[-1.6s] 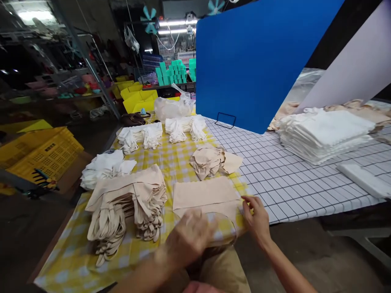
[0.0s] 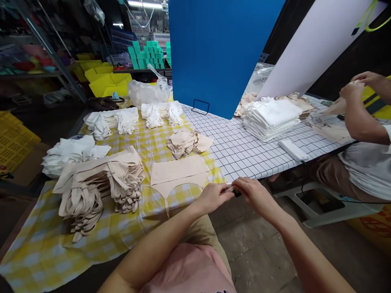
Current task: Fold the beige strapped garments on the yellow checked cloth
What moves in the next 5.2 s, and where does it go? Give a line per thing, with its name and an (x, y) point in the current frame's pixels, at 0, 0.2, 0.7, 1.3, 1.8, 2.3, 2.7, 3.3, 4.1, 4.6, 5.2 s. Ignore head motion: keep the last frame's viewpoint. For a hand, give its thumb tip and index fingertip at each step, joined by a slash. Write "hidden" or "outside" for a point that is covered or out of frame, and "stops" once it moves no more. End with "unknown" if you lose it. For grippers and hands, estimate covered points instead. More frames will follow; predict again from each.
beige strapped garment: (179, 173) (180, 173) (179, 172) (179, 172) (178, 171) (178, 170) (178, 170) (179, 172) (177, 176) (166, 184) (168, 179)
left hand: (233, 193)/(234, 194) (225, 188)/(224, 201) (196, 177)/(197, 175) (192, 172)/(192, 172) (192, 171)/(193, 173) (192, 171)/(192, 173) (191, 171)/(193, 173) (190, 181)/(192, 172) (170, 199)/(171, 185) (172, 205)/(180, 188) (167, 191)/(169, 194)
right hand: (237, 185)/(231, 190) (227, 186)/(219, 183) (213, 176)/(211, 179) (197, 171)/(195, 173) (199, 170)/(193, 173) (198, 170)/(193, 173) (194, 170)/(191, 171) (214, 196)/(214, 192) (181, 233)/(180, 235) (174, 203)/(172, 200) (165, 195)/(173, 199)

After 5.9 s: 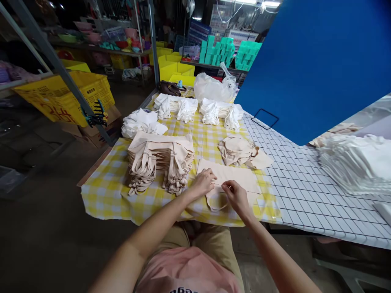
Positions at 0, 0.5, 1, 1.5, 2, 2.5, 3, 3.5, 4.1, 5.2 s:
beige strapped garment: (227, 179) (228, 179) (229, 179) (228, 180) (228, 180) (229, 181) (227, 182) (228, 181) (235, 191) (256, 161)
left hand: (212, 183)/(217, 183) (217, 184)/(216, 184) (217, 179)/(216, 180) (218, 179)/(216, 179) (218, 178)/(216, 180) (208, 179)/(215, 181) (203, 164)/(200, 161) (205, 166)/(204, 166) (201, 189)/(206, 192) (216, 141)/(213, 146)
right hand: (222, 186)/(222, 188) (222, 178)/(222, 181) (220, 176)/(219, 179) (218, 175)/(216, 177) (221, 178)/(219, 182) (223, 203)/(221, 198) (254, 182)/(252, 181) (250, 174)/(252, 176) (268, 207)/(267, 209) (316, 157)/(307, 166)

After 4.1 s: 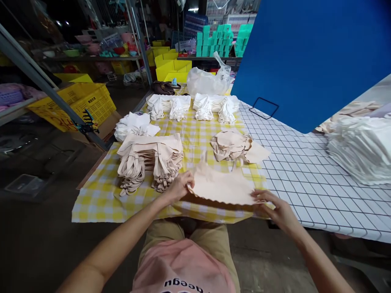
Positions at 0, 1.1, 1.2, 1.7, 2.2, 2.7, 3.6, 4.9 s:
beige strapped garment: (223, 187) (229, 162) (225, 149) (86, 110) (138, 141) (144, 139) (147, 144) (147, 144)
beige strapped garment: (232, 144) (232, 144) (232, 144) (232, 144) (232, 144) (232, 144) (229, 141) (204, 174)
left hand: (188, 186)/(192, 190) (186, 138)/(189, 144) (181, 129)/(184, 134) (85, 92)/(97, 101) (126, 134)/(127, 138) (129, 134)/(126, 131) (214, 156)/(216, 143) (208, 156)/(202, 162)
right hand: (257, 202)/(256, 204) (290, 147)/(285, 157) (286, 132)/(282, 144) (203, 80)/(209, 98) (173, 131)/(176, 138) (178, 134)/(179, 134) (244, 127)/(241, 133) (214, 161)/(214, 164)

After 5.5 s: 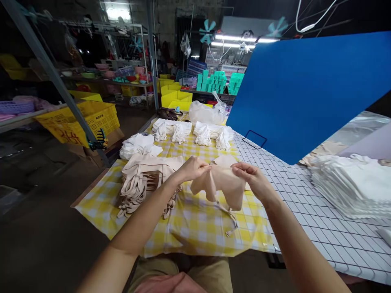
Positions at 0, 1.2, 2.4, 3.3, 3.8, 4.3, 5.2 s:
beige strapped garment: (220, 182) (221, 180) (245, 161) (293, 195) (238, 204) (249, 233) (219, 204)
left hand: (210, 168)/(204, 176) (213, 178)/(203, 182) (206, 132)/(195, 137) (209, 136)/(201, 138) (201, 185)/(198, 186) (201, 195)/(198, 194) (205, 192)/(206, 180)
right hand: (232, 168)/(231, 171) (237, 158)/(239, 162) (304, 150)/(303, 154) unknown

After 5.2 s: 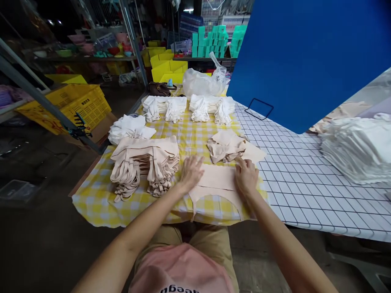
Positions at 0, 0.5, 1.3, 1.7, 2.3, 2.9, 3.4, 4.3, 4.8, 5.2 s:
left hand: (202, 171)/(203, 158) (208, 183)/(204, 168) (244, 199)/(242, 181) (246, 201)/(244, 184) (254, 202)/(252, 186) (272, 208)/(273, 222) (228, 191)/(229, 190) (229, 184)/(229, 186) (227, 184)/(227, 186) (231, 184)/(229, 187)
right hand: (235, 165)/(235, 159) (238, 174)/(240, 165) (247, 225)/(249, 227) (253, 246)/(247, 251) (325, 250)/(315, 249) (268, 206)/(258, 198) (251, 193)/(249, 191) (231, 185)/(230, 183) (231, 185)/(228, 183) (233, 185)/(229, 188)

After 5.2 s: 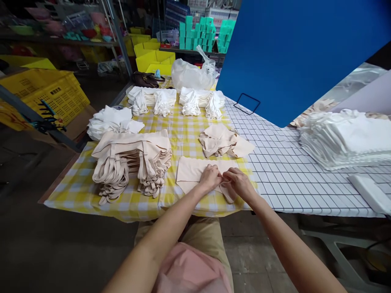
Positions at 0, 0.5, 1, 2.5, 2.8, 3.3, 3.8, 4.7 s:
left hand: (224, 177)/(222, 180) (221, 186)/(223, 182) (198, 182)/(203, 171) (209, 178)/(209, 186) (197, 182)/(201, 178) (197, 177)/(198, 177) (199, 175)/(198, 175) (201, 174)/(198, 176)
right hand: (227, 178)/(223, 181) (239, 187)/(233, 179) (221, 231)/(221, 223) (206, 175)/(209, 181) (214, 177)/(207, 177) (209, 174)/(209, 173) (199, 173)/(198, 174) (201, 174)/(200, 177)

